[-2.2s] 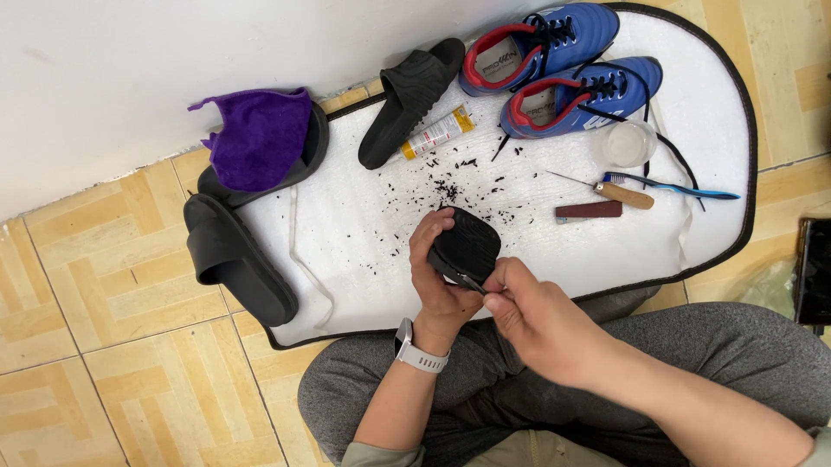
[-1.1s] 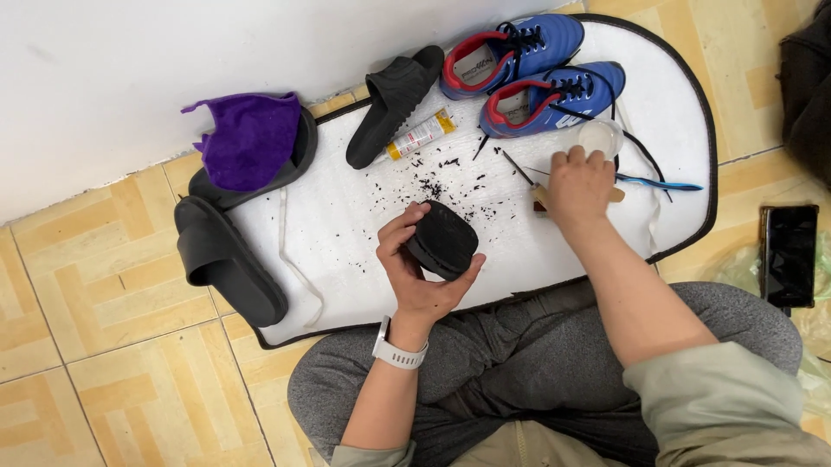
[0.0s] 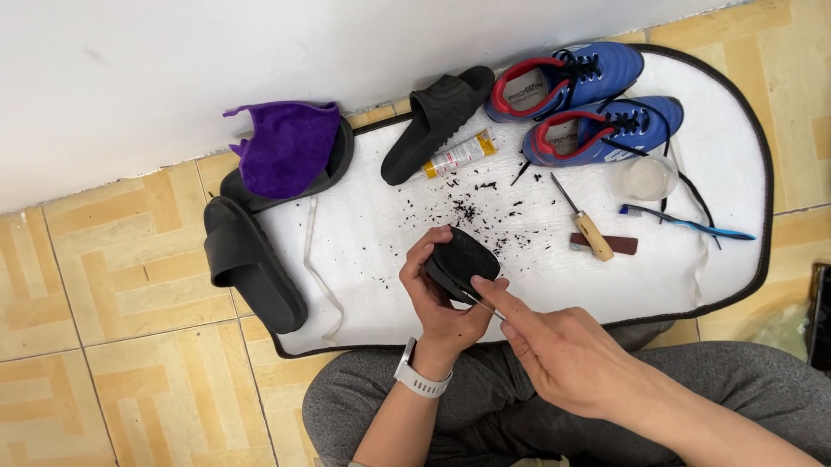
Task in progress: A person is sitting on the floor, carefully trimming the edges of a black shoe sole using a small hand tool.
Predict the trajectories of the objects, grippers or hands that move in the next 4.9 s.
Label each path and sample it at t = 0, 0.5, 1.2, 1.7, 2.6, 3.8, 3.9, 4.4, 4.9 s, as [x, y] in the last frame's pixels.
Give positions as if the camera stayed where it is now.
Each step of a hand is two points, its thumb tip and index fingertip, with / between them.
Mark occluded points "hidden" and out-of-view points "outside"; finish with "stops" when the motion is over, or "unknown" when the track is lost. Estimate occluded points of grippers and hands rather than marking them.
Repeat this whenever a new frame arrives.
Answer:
black slide sandal: [462, 265] [465, 265] [470, 266] [477, 270] [480, 267] [485, 273] [489, 275] [481, 280] [472, 270]
thin awl with brown wooden handle: [517, 327] [514, 315] [523, 315] [519, 317] [523, 318] [525, 316] [525, 317] [520, 297] [524, 301]
left hand: [500, 280]/[434, 249] [491, 282]/[440, 246] [494, 279]/[442, 247] [506, 297]/[461, 257] [503, 296]/[460, 257] [518, 285]/[456, 251] [507, 282]/[458, 251] [512, 281]/[477, 244] [506, 272]/[457, 244]
right hand: [509, 334]/[482, 280] [512, 328]/[488, 275] [514, 327]/[493, 280] [502, 324]/[503, 298] [505, 323]/[501, 293] [520, 316]/[502, 285] [519, 311]/[501, 283] [529, 307]/[514, 276] [517, 301]/[508, 285]

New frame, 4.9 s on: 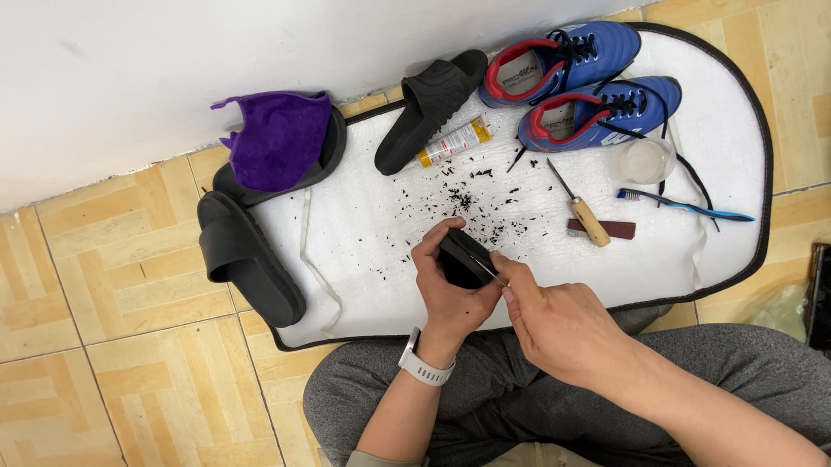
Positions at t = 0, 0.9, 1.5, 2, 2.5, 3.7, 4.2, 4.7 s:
black slide sandal: [466, 259] [486, 262] [474, 254] [475, 254] [481, 252] [484, 270] stops
thin awl with brown wooden handle: [513, 291] [505, 290] [518, 343] [518, 343] [517, 335] [531, 311] [536, 314] [526, 315]
left hand: [501, 261]/[450, 234] [515, 270]/[461, 235] [508, 275]/[437, 248] [510, 279]/[439, 255] [518, 280]/[446, 246] [523, 294]/[467, 233] [527, 286]/[465, 239] [526, 284]/[463, 238]
right hand: [512, 290]/[503, 274] [510, 294]/[496, 271] [505, 331]/[468, 269] [507, 333]/[472, 267] [502, 322]/[472, 256] [524, 312]/[511, 249] [528, 320]/[508, 252] [516, 317]/[502, 250]

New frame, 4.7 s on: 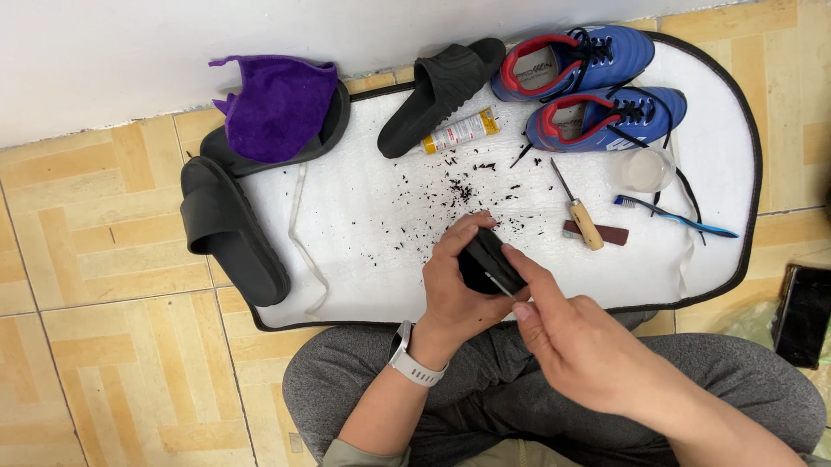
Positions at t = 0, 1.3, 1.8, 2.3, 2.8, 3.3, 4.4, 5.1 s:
black slide sandal: [488, 263] [494, 254] [497, 258] [504, 265] [503, 259] [509, 264] [472, 254] [486, 256]
thin awl with brown wooden handle: [527, 313] [550, 280] [561, 262] [556, 263] [567, 278] [574, 257] [526, 316] [523, 296]
left hand: [530, 281]/[474, 229] [523, 259]/[476, 225] [526, 271]/[485, 225] [534, 283]/[500, 232] [533, 277]/[492, 228] [540, 290]/[516, 239] [508, 277]/[462, 229] [517, 273]/[480, 229]
right hand: [518, 313]/[507, 246] [537, 267]/[543, 265] [520, 261]/[522, 264] [533, 246]/[552, 276] [539, 271]/[531, 269] [535, 245]/[574, 272] [519, 317]/[505, 251] [511, 292]/[509, 251]

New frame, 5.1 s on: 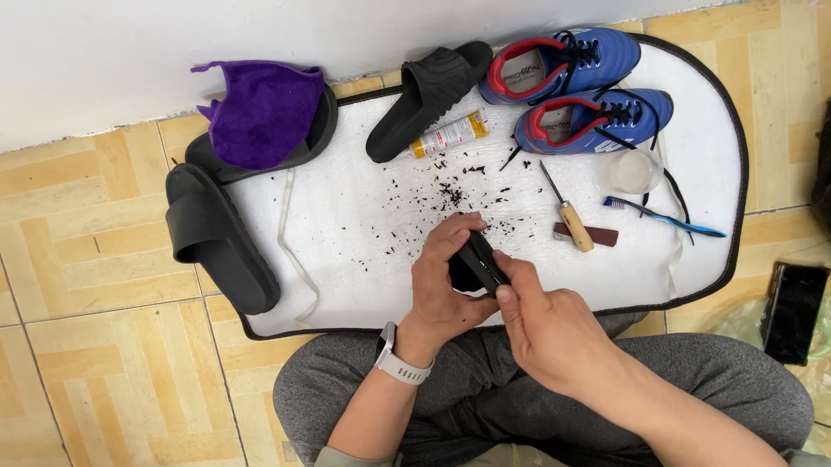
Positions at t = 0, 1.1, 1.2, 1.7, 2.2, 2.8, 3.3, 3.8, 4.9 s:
black slide sandal: [475, 263] [463, 251] [460, 251] [472, 262] [452, 258] [463, 257] [459, 257] [463, 259] [480, 276]
thin awl with brown wooden handle: [514, 302] [530, 294] [509, 305] [522, 277] [495, 303] [503, 300] [502, 302] [510, 292] [515, 278]
left hand: [508, 280]/[468, 236] [501, 269]/[451, 212] [499, 264]/[452, 209] [507, 282]/[478, 212] [482, 255]/[449, 220] [486, 259]/[459, 226] [484, 260]/[457, 224] [495, 266]/[458, 229] [517, 307]/[489, 238]
right hand: [502, 298]/[499, 257] [513, 292]/[496, 249] [502, 307]/[492, 234] [515, 270]/[492, 231] [491, 309]/[479, 244] [488, 295]/[485, 264] [494, 307]/[481, 254] [514, 309]/[498, 259] [531, 286]/[508, 249]

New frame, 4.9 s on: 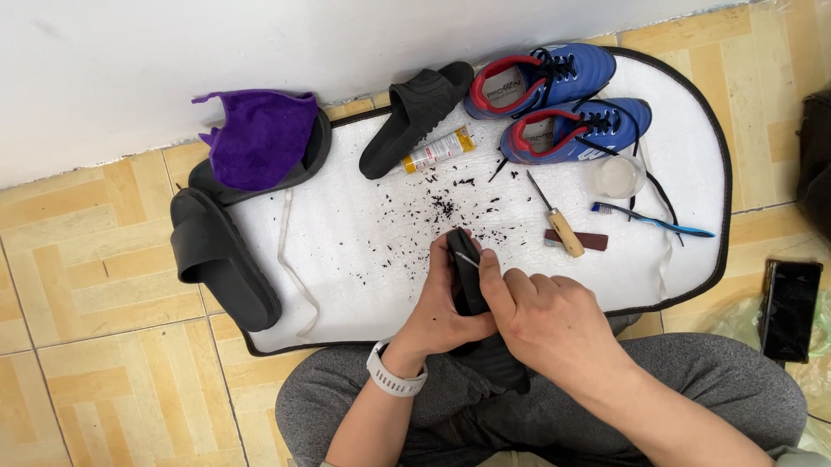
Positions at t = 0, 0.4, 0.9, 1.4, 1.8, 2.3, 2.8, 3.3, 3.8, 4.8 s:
black slide sandal: [467, 283] [457, 268] [468, 276] [473, 273] [477, 275] [469, 278] [468, 277] [485, 293] [450, 280] [460, 300]
thin awl with brown wooden handle: [501, 283] [509, 306] [504, 285] [516, 279] [515, 281] [525, 282] [527, 271] [545, 245] [529, 290] [523, 292]
left hand: [504, 311]/[474, 246] [497, 283]/[437, 232] [499, 293]/[461, 239] [514, 301]/[464, 239] [513, 302]/[461, 237] [506, 307]/[461, 230] [500, 304]/[462, 229] [502, 307]/[487, 246] [461, 312]/[414, 215] [405, 292]/[425, 209]
right hand: [517, 290]/[492, 255] [525, 302]/[502, 255] [494, 293]/[505, 288] [526, 297]/[514, 274] [522, 295]/[519, 290] [505, 285]/[489, 268] [498, 267]/[499, 267] [515, 228]/[511, 247] [474, 318]/[468, 268] [497, 276]/[459, 267]

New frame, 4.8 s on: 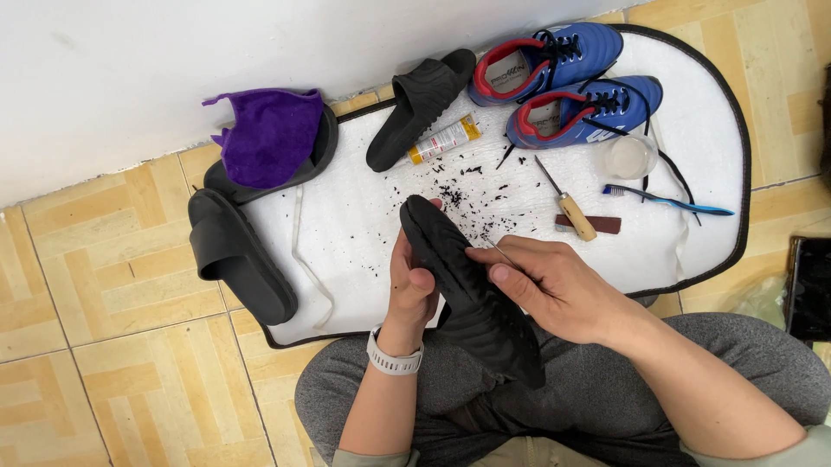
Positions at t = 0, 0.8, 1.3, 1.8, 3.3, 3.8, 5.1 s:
black slide sandal: [467, 288] [446, 259] [461, 267] [457, 267] [434, 275] [456, 255] [484, 290]
small chisel with pale wooden handle: [566, 201] [566, 201] [566, 201] [566, 201] [487, 292] [534, 311] [553, 234]
thin awl with brown wooden handle: [526, 275] [512, 294] [525, 283] [610, 183] [609, 204] stops
left hand: [413, 281]/[431, 199] [467, 289]/[424, 211] [487, 296]/[451, 216] [464, 277]/[421, 199] [390, 255]/[401, 197] [451, 287]/[443, 268] [512, 341]/[495, 233]
right hand: [502, 261]/[464, 254] [483, 287]/[472, 259] [474, 284]/[469, 244] [593, 185]/[589, 184] [496, 314]/[472, 282] [492, 313]/[485, 258] [518, 228]/[498, 232]

